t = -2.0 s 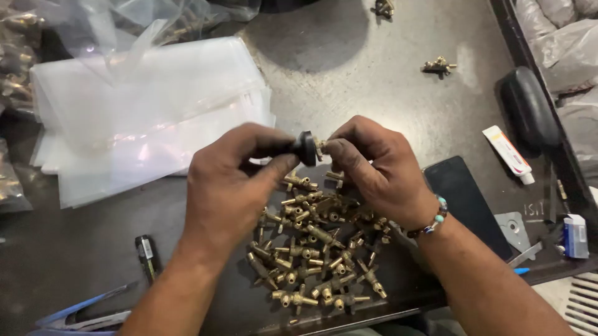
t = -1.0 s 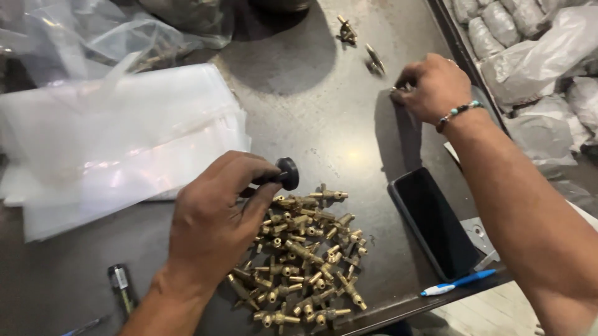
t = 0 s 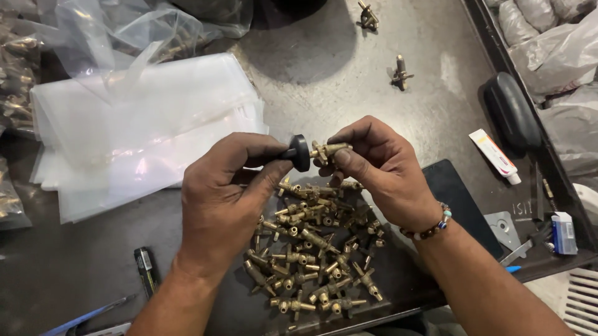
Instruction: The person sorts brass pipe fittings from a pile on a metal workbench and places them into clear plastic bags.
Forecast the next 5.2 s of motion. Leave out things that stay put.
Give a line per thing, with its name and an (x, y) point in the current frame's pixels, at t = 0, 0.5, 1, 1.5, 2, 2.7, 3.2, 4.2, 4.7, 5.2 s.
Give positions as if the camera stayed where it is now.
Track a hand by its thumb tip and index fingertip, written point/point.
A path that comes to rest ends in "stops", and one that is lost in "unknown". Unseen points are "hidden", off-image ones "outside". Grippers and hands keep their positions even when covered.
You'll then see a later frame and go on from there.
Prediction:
black round knob: (298, 153) (303, 155) (302, 158) (300, 161) (300, 157) (316, 174) (307, 161) (319, 169) (311, 173) (310, 178)
brass valve fitting: (329, 151) (331, 154) (325, 160) (321, 160) (351, 193) (351, 193) hidden hidden hidden hidden
brass valve fitting: (401, 73) (401, 73) (401, 73) (401, 73) (401, 73) (386, 88) (329, 160) (335, 170) (352, 187) (352, 187)
brass valve fitting: hidden hidden hidden hidden hidden (386, 38) (386, 38) (386, 38) (386, 38) (365, 66)
left hand: (288, 164)/(281, 153) (291, 166)/(287, 151) (291, 170)/(288, 156) (288, 172)/(286, 157) (293, 170)/(289, 158) (307, 188)/(304, 169) (298, 173)/(296, 157) (303, 187)/(305, 165) (297, 189)/(295, 168) (301, 193)/(298, 174)
right hand: (342, 154)/(336, 144) (341, 159)/(337, 149) (331, 174)/(330, 157) (324, 170)/(323, 155) (360, 149)/(352, 137) (389, 96)/(392, 85) (340, 172)/(333, 155) (342, 172)/(336, 170) (358, 134)/(360, 105) (372, 70)/(381, 62)

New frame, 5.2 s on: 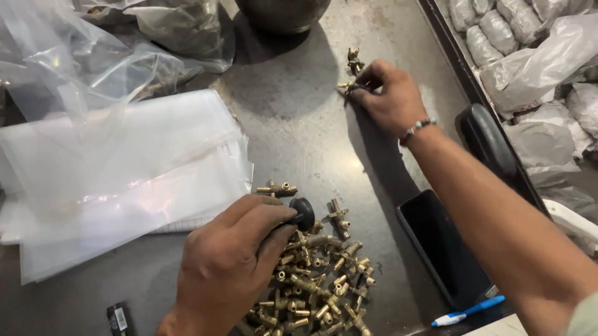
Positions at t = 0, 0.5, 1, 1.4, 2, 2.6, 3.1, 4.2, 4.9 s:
black round knob: (301, 214) (298, 198) (292, 209) (309, 208) (308, 208) (303, 202) (297, 203) (293, 199) (299, 216)
brass valve fitting: (354, 61) (354, 61) (354, 61) (354, 61) (354, 61) (338, 143) (330, 205) (338, 199) (352, 221)
brass valve fitting: (350, 89) (319, 199) (311, 218) (329, 206) hidden hidden hidden hidden hidden
black smartphone: (442, 250) (442, 250) (442, 250) (442, 250) (442, 250) (442, 250) (442, 250) (442, 250) (471, 250)
left hand: (292, 230)/(288, 211) (289, 215)/(284, 199) (276, 210)/(281, 203) (298, 224)/(297, 205) (299, 222)/(295, 204) (293, 218)/(285, 200) (289, 218)/(284, 205) (285, 213)/(281, 203) (284, 231)/(283, 212)
right hand: (357, 91)/(365, 83) (335, 202)/(329, 187) (322, 220)/(320, 202) (336, 201)/(331, 199) (359, 54)/(380, 46) (355, 137)/(349, 133) (341, 202)/(334, 188) (339, 195)/(333, 191) (437, 207)/(444, 187)

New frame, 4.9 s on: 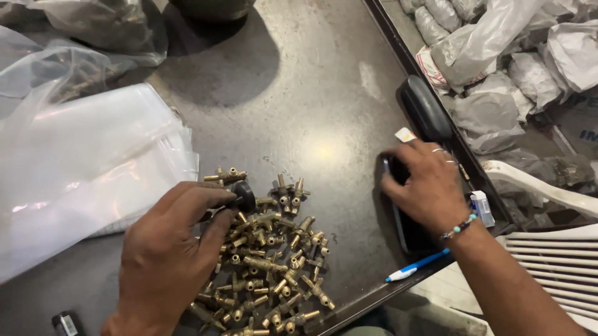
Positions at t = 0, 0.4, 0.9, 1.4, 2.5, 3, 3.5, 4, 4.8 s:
black round knob: (242, 197) (232, 195) (204, 175) (208, 180) (213, 182) (217, 186) (212, 185) (209, 180) (220, 196)
brass valve fitting: (225, 176) (225, 176) (232, 172) (245, 171) (238, 176) (241, 179) (237, 182) (237, 174) (238, 189)
black smartphone: (413, 207) (422, 203) (421, 196) stops
left hand: (229, 214)/(224, 195) (224, 213)/(217, 195) (194, 191)/(181, 178) (202, 194)/(194, 183) (205, 199)/(195, 180) (209, 200)/(203, 186) (207, 202)/(197, 186) (204, 196)/(194, 179) (201, 203)/(203, 191)
right hand: (385, 175)/(388, 155) (365, 157)/(374, 133) (233, 182)/(222, 161) (254, 177)/(248, 162) (252, 177)/(242, 174) (251, 180)/(250, 182) (247, 180)/(239, 177) (249, 173)/(241, 173) (247, 199)/(236, 186)

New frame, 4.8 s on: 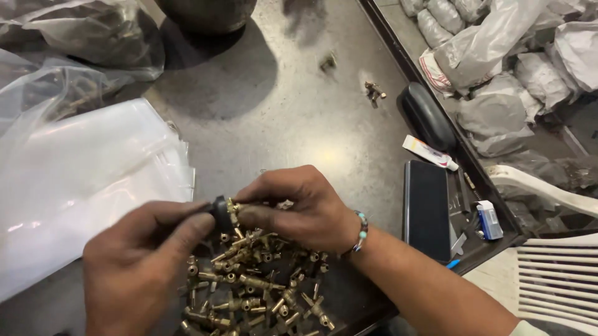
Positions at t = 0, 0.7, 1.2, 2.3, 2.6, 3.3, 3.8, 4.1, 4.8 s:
black round knob: (221, 215) (210, 216) (217, 225) (232, 213) (237, 207) (240, 209) (230, 204) (244, 210) (230, 199)
brass valve fitting: (237, 211) (231, 213) (234, 219) (248, 209) (252, 204) (255, 202) hidden hidden hidden
brass valve fitting: (327, 63) (327, 63) (327, 63) (327, 63) (327, 63) (327, 63) (327, 63) (373, 120) (248, 192)
left hand: (201, 222)/(203, 210) (188, 213)/(197, 214) (196, 228)/(202, 225) (216, 227)/(213, 215) (227, 225)/(217, 210) (228, 222)/(224, 208) (220, 222)/(212, 209) (234, 227)/(225, 212) (222, 218)/(216, 203)
right hand: (247, 220)/(236, 207) (239, 225)/(233, 204) (245, 228)/(241, 213) (256, 210)/(249, 199) (258, 201)/(253, 195) (257, 196)/(252, 201) (375, 103)/(388, 83) (363, 127)/(378, 121) (268, 174)/(260, 185)

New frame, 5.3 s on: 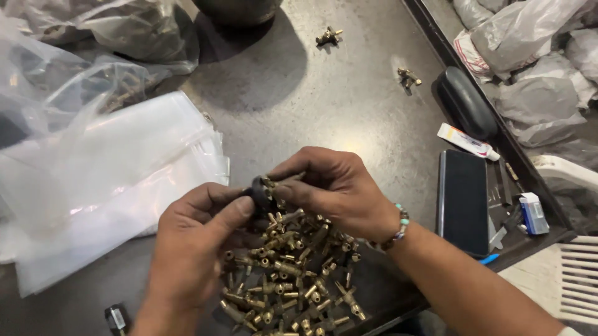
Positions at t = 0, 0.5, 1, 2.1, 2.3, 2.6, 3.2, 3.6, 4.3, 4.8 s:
black round knob: (260, 196) (276, 190) (278, 188) (271, 197) (264, 184) (248, 180) (270, 194) (274, 199) (276, 210) (277, 210)
brass valve fitting: (275, 189) (292, 184) (295, 184) (285, 178) (286, 167) (328, 127) (341, 117) (337, 118) (341, 180) (336, 197)
left hand: (243, 206)/(247, 199) (267, 208)/(258, 190) (262, 208)/(266, 193) (265, 221)/(259, 206) (259, 205)/(252, 194) (245, 197)/(232, 186) (263, 210)/(255, 195) (266, 212)/(258, 195) (269, 224)/(264, 207) (271, 223)/(264, 205)
right hand: (286, 190)/(274, 179) (293, 174)/(290, 185) (294, 169)/(295, 187) (281, 189)/(278, 171) (299, 162)/(294, 158) (345, 126)/(336, 136) (351, 124)/(339, 129) (347, 127)/(334, 134) (349, 188)/(336, 190) (345, 201)/(330, 200)

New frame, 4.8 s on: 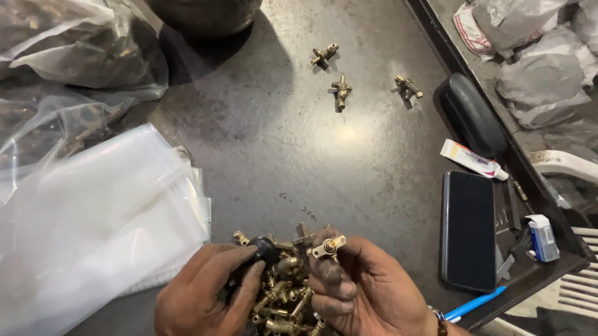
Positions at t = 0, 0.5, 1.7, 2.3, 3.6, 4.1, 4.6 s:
black round knob: (263, 251) (262, 249) (265, 248) (274, 260) (246, 247) (262, 254) (261, 255)
brass valve fitting: (407, 89) (407, 89) (362, 164) (299, 259) (293, 262) hidden hidden
brass valve fitting: hidden hidden (371, 81) (371, 81) (371, 81) (362, 87) (290, 257)
left hand: (258, 267)/(249, 248) (258, 267)/(250, 248) (253, 270)/(246, 249) (260, 277)/(256, 259) (233, 268)/(228, 252) (248, 274)/(244, 254) (251, 275)/(243, 255)
right hand: (340, 237)/(322, 241) (339, 236)/(324, 244) (365, 174)/(366, 161) (316, 264)/(306, 246) (345, 158)/(350, 129) (369, 96)/(365, 83) (316, 236)/(298, 230)

